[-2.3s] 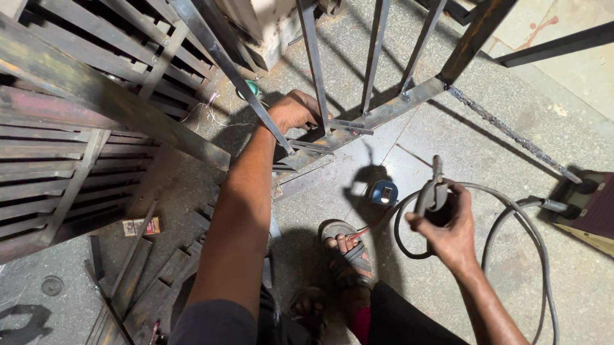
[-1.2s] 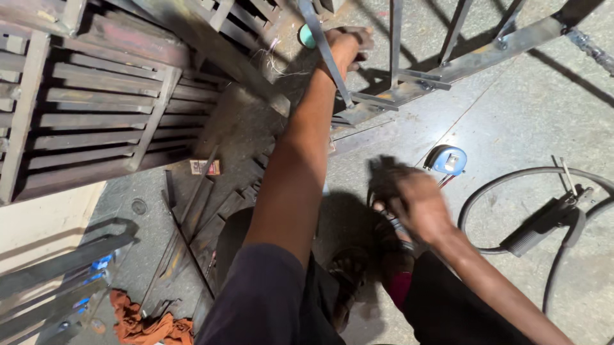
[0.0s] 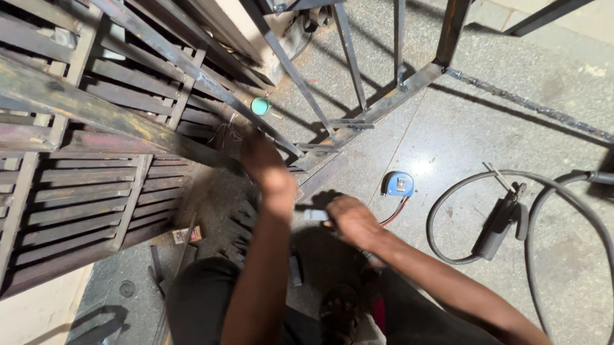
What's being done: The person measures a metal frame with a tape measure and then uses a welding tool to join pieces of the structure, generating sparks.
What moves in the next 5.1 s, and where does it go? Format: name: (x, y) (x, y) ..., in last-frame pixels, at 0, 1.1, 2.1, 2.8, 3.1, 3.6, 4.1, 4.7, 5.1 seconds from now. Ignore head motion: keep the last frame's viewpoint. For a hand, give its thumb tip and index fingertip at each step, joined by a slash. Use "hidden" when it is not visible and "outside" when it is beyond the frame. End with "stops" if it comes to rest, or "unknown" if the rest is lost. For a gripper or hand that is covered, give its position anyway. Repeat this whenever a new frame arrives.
blue tape measure: (399, 185) (399, 185) (399, 185) (388, 174) (389, 172) (389, 177) (382, 181) (371, 238) (487, 284)
short metal channel piece: (318, 216) (379, 79) (378, 79) (377, 80) (376, 81) (377, 87) (375, 84) (372, 84) (375, 89)
left hand: (243, 133)/(251, 119) (334, 77)/(333, 68) (350, 89)/(358, 85) (351, 90)/(361, 85) (352, 89)/(361, 84) (353, 95)/(360, 90) stops
right hand: (329, 221)/(330, 209) (397, 80)/(393, 95) (412, 89)/(406, 103) (379, 183)/(396, 158) (380, 183)/(397, 159) (387, 149)/(403, 130) (381, 196)/(385, 163) (370, 259)/(368, 216) (487, 274)/(499, 243)

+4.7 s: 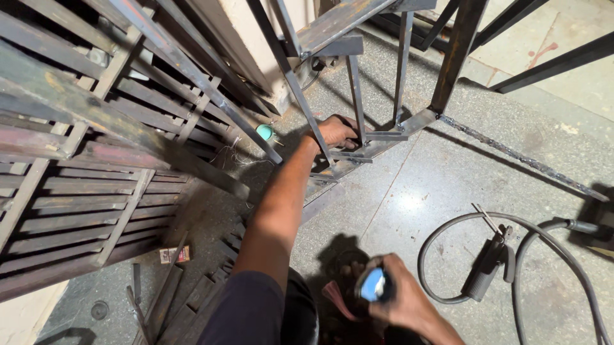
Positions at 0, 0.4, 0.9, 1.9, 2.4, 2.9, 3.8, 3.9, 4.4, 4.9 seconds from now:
blue tape measure: (374, 285) (488, 344) hidden hidden (494, 306) (529, 187) (502, 161) stops
short metal channel piece: (385, 136) (389, 140) (392, 140) (390, 142) (394, 147) stops
left hand: (361, 136)/(368, 134) (362, 136)/(369, 134) (367, 136)/(374, 134) (368, 141)/(371, 139) (374, 145)/(374, 145) (371, 143)/(371, 144) (374, 146)/(371, 148) (374, 146)/(371, 148) (374, 146)/(366, 151) (373, 147)/(364, 152)
right hand: (372, 305)/(372, 260) (488, 334)/(500, 302) (530, 310)/(565, 295) outside (505, 331)/(479, 329) (515, 194)/(511, 179) (487, 170)/(490, 164) stops

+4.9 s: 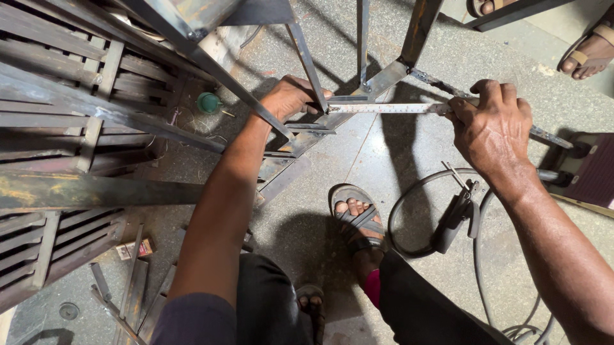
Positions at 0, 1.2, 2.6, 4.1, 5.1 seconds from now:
blue tape measure: (465, 107) (364, 230) (377, 226) (372, 227) (377, 232)
right hand: (450, 117)/(455, 109) (354, 211)/(344, 203) (346, 208)/(340, 203) (347, 208)/(341, 204) (353, 208)/(350, 202)

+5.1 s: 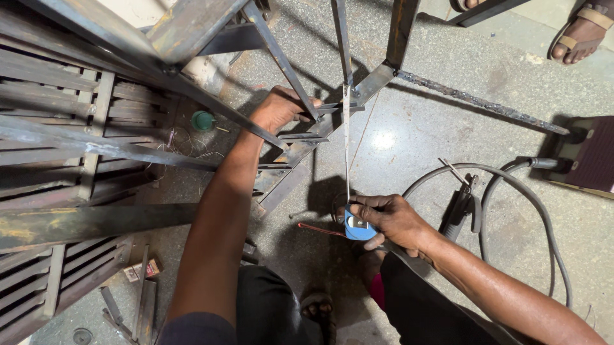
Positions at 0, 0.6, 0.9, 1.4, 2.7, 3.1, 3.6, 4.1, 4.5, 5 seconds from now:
welding electrode holder: (459, 210) (459, 210) (459, 210) (455, 210) (399, 109) (372, 158) (355, 158) stops
blue tape measure: (360, 223) (391, 192) (371, 168) stops
right hand: (353, 208)/(350, 203) (391, 181)/(397, 173) (462, 189)/(499, 180) (468, 204)/(452, 190) (381, 135)/(424, 77) (381, 175)/(412, 117) (363, 181)/(386, 121) (365, 180)/(388, 118) (362, 181)/(384, 121) (362, 187)/(383, 121)

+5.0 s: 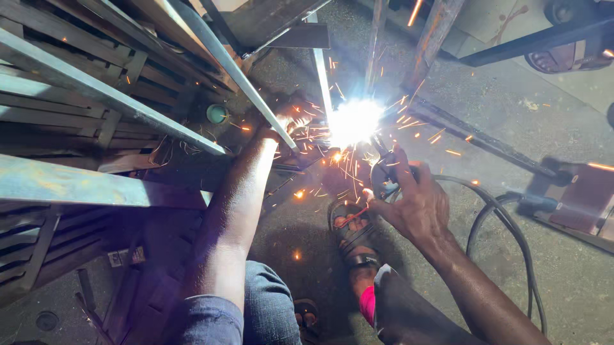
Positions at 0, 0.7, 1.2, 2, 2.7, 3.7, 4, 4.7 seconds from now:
welding electrode holder: (388, 169) (472, 240) (478, 252) (479, 234) stops
blue tape measure: (388, 187) (388, 187) (388, 187) (399, 190) (376, 196) (426, 194) hidden hidden
short metal channel piece: hidden (354, 126) (353, 127) (364, 103) stops
short metal channel piece: hidden hidden hidden hidden (210, 210) (363, 180) (408, 107) (381, 94)
left hand: (329, 120)/(326, 121) (334, 120)/(330, 123) (333, 121)/(329, 123) (289, 108)/(301, 119) (235, 211)/(219, 208) (356, 169)/(347, 181) (332, 111)/(326, 108) (358, 81)/(356, 88)
right hand: (372, 204)/(401, 146) (463, 243)/(482, 233) (476, 256)/(494, 252) (392, 196)/(409, 171) (388, 175)/(384, 170) (374, 192)/(370, 184) (416, 125)/(422, 121) (411, 99)/(404, 94)

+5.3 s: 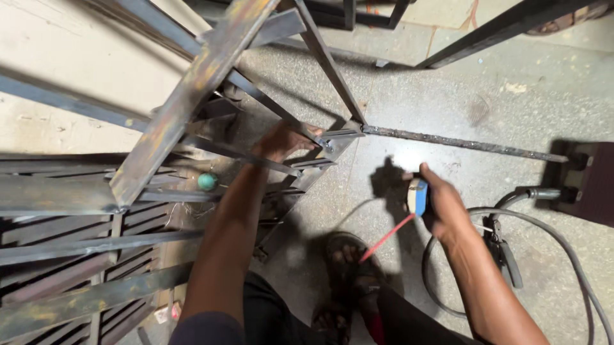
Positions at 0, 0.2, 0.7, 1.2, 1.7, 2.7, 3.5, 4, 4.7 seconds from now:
blue tape measure: (418, 196) (406, 215) outside (464, 243) (462, 204) (447, 148) (451, 148) (449, 155) (444, 184)
short metal channel piece: (342, 134) (342, 136) (339, 135) (338, 132) (344, 147) (345, 139) stops
left hand: (316, 140)/(320, 133) (316, 134)/(321, 133) (318, 131)/(317, 133) (316, 128)/(312, 131) (323, 142)/(321, 145) (325, 136)/(322, 139) stops
right hand: (421, 164)/(401, 178) (414, 190)/(396, 199) outside outside (455, 225)/(453, 206) (437, 150)/(438, 150) (437, 150)/(442, 150) (438, 152)/(450, 152) (438, 181)/(444, 183)

